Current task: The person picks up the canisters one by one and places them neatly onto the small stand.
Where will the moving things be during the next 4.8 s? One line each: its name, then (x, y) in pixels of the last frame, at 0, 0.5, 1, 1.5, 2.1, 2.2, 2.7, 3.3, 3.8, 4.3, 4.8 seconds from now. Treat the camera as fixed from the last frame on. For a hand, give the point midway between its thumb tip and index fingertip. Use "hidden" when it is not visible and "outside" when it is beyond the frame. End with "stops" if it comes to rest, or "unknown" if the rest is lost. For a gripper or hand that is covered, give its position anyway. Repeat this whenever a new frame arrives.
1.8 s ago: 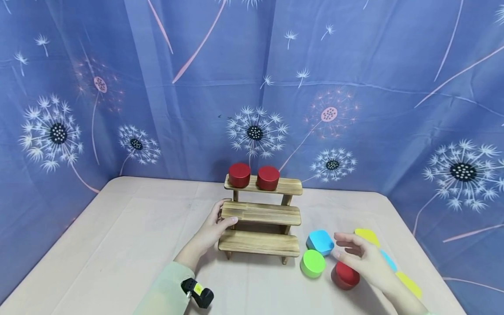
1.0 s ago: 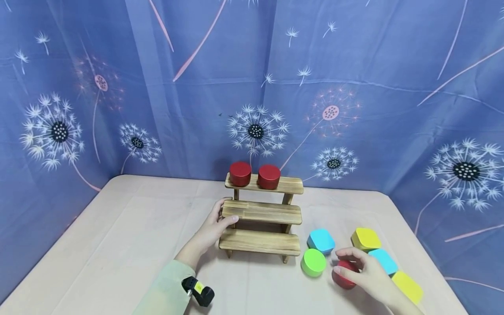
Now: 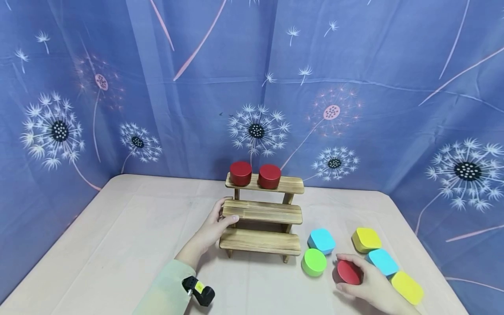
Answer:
red round canister: (348, 273) (348, 273) (350, 270) (351, 266) (350, 260) (350, 257) (346, 244) (337, 229) (334, 229) (332, 228) (327, 226)
right hand: (339, 268) (339, 268) (341, 265) (343, 262) (343, 254) (343, 253) (340, 239) (331, 225) (328, 224) (326, 223) (322, 220)

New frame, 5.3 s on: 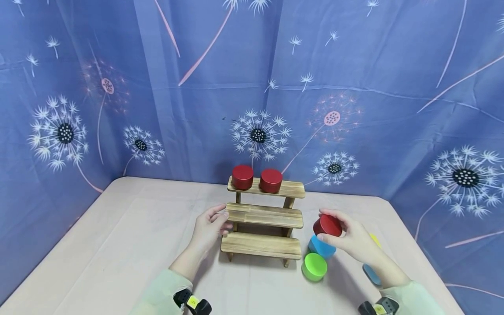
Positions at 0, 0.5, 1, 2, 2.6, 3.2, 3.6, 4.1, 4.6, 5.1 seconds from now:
red round canister: (328, 227) (325, 211) (318, 196) (302, 185) (299, 183) stops
right hand: (322, 222) (322, 207) (315, 192) (299, 179) (299, 176) (316, 195) (322, 210) (324, 226) (324, 235) (324, 238)

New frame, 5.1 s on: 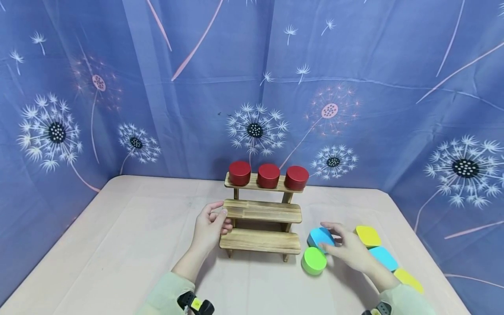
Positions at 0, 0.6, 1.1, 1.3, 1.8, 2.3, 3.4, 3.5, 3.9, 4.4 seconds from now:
blue square canister: (320, 239) (321, 237) (321, 237) (320, 236) (320, 236) (322, 231) (316, 221) (316, 220) (313, 217) (298, 215)
right hand: (323, 233) (323, 233) (324, 233) (325, 235) (326, 235) (327, 229) (323, 218) (322, 217) (320, 214) (304, 213)

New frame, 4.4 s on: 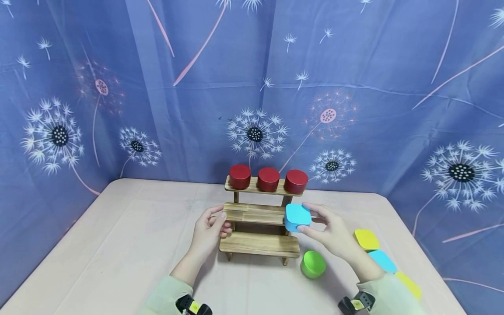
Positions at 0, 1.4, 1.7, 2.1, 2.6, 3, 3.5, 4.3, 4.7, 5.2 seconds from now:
blue square canister: (298, 218) (262, 212) (255, 212) (249, 210) (244, 209) stops
right hand: (304, 216) (267, 209) (260, 209) (254, 208) (248, 208) (247, 208) (249, 210) (264, 214) (281, 219) (303, 226)

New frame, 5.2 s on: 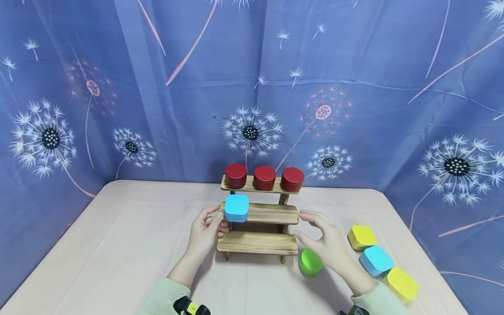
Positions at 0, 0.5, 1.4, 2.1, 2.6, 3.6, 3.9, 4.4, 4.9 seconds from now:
yellow square canister: (362, 237) (362, 237) (362, 237) (362, 237) (362, 237) (361, 236) (361, 235) (358, 232) (353, 227)
right hand: (300, 224) (323, 227) (353, 228) (363, 228) (366, 230) (364, 232) (365, 230) (362, 227) (357, 224)

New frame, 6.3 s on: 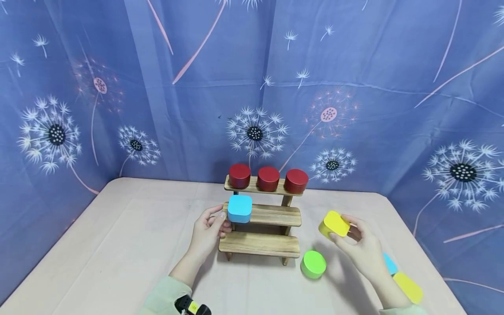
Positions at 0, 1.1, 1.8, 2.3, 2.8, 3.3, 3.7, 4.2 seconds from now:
yellow square canister: (335, 226) (317, 222) (300, 220) (291, 216) (283, 215) (276, 212) (271, 212) (269, 213)
right hand: (340, 225) (323, 223) (307, 220) (297, 217) (288, 215) (282, 213) (277, 213) (274, 216)

